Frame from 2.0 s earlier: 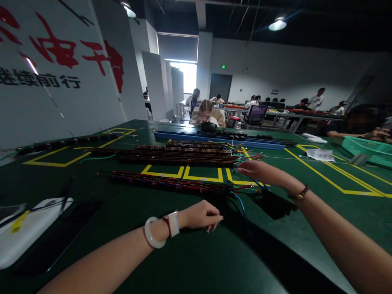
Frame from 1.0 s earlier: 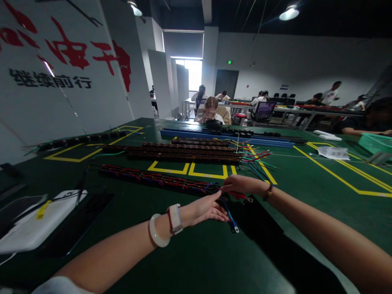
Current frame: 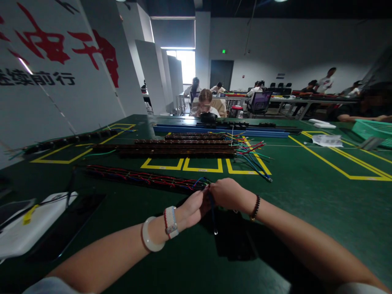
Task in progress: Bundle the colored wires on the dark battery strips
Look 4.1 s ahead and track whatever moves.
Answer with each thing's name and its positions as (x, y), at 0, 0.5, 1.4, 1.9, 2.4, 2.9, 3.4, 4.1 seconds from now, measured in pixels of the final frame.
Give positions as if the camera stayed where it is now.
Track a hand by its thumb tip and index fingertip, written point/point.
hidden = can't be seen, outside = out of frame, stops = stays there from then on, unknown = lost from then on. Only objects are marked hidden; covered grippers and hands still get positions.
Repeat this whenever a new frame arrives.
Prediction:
left hand: (212, 188)/(215, 189) (210, 187)/(214, 189) (212, 187)/(216, 192) (211, 189)/(213, 195) (212, 189)/(211, 199) (211, 189)/(215, 195) (208, 185)/(212, 194) (215, 193)/(217, 195)
right hand: (215, 193)/(215, 196) (213, 194)/(213, 195) (213, 185)/(223, 193) (218, 176)/(220, 176) (215, 173)/(219, 173) (217, 196)/(210, 193) (208, 178)/(208, 181) (206, 183)/(202, 177)

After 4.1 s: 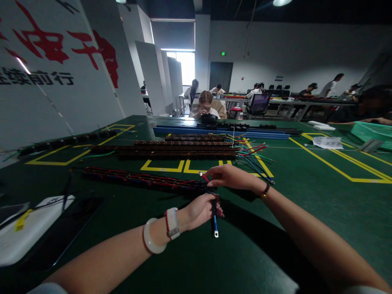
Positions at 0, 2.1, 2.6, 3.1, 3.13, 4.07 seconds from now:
left hand: (217, 197)/(219, 199) (212, 200)/(224, 207) (208, 184)/(224, 205) (215, 186)/(224, 199) (216, 187)/(224, 198) (218, 193)/(220, 200)

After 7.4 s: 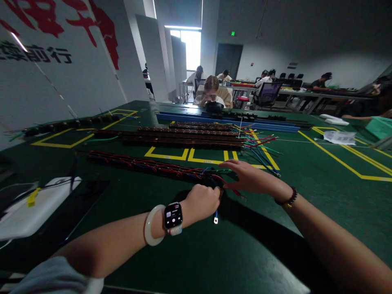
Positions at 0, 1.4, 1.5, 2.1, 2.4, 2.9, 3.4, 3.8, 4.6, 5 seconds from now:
left hand: (221, 197)/(217, 197) (222, 180)/(228, 185) (221, 179)/(227, 186) (219, 178)/(224, 192) (220, 176)/(228, 193) (220, 182)/(224, 197) (223, 182)/(223, 196) (222, 186)/(217, 197) (225, 192)/(216, 194) (219, 193)/(216, 194)
right hand: (226, 186)/(218, 166) (225, 186)/(226, 187) (226, 180)/(225, 182) (223, 164)/(222, 165) (232, 184)/(224, 175) (218, 167)/(217, 170) (193, 159)/(196, 164) (226, 169)/(223, 169) (218, 155)/(208, 161) (212, 181)/(210, 171)

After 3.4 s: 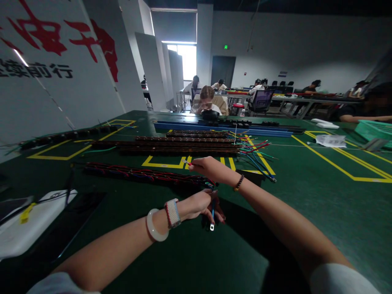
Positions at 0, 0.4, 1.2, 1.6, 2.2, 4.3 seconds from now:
left hand: (219, 190)/(220, 204) (219, 194)/(214, 205) (221, 200)/(214, 202) (216, 201)/(213, 202) (218, 190)/(218, 199) (221, 188)/(229, 199)
right hand: (189, 168)/(193, 172) (223, 176)/(220, 176) (213, 163)/(204, 168) (208, 189)/(206, 179) (214, 192)/(222, 181) (223, 201)/(225, 201)

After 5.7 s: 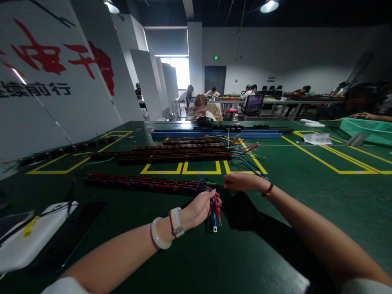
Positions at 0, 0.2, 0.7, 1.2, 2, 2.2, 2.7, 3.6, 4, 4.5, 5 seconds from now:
left hand: (216, 190)/(219, 195) (214, 188)/(216, 197) (214, 189)/(216, 198) (212, 187)/(218, 195) (210, 187)/(214, 198) (212, 191)/(215, 198) (216, 193)/(214, 203) (208, 197)/(202, 206) (190, 181)/(189, 179) (185, 185)/(188, 177) (186, 186)/(187, 178)
right hand: (226, 187)/(227, 190) (224, 179)/(225, 180) (220, 175)/(222, 175) (218, 202)/(212, 195) (192, 169)/(197, 173) (196, 179)/(201, 180) (219, 181)/(218, 182) (221, 187)/(226, 185) (188, 201)/(186, 188) (206, 203)/(210, 183) (217, 208)/(207, 182)

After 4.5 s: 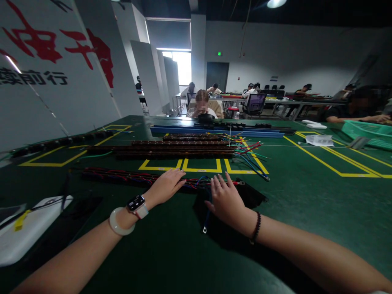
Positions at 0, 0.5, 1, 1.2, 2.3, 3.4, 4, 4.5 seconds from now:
dark battery strip with red, blue and green wires: (148, 179) (149, 180) (150, 181) (154, 177) (175, 157) (184, 142) (182, 141) (186, 142)
left hand: (185, 183)/(187, 175) (185, 184)/(187, 175) (186, 187)/(188, 174) (192, 185)/(192, 170) (178, 162)/(174, 156) (188, 159)/(190, 143) stops
right hand: (205, 202)/(210, 181) (217, 207)/(208, 180) (230, 186)/(208, 180) (232, 182)/(215, 176) (223, 160)/(227, 155) (201, 131)/(206, 132) (196, 136)/(202, 137) (199, 139)/(204, 138)

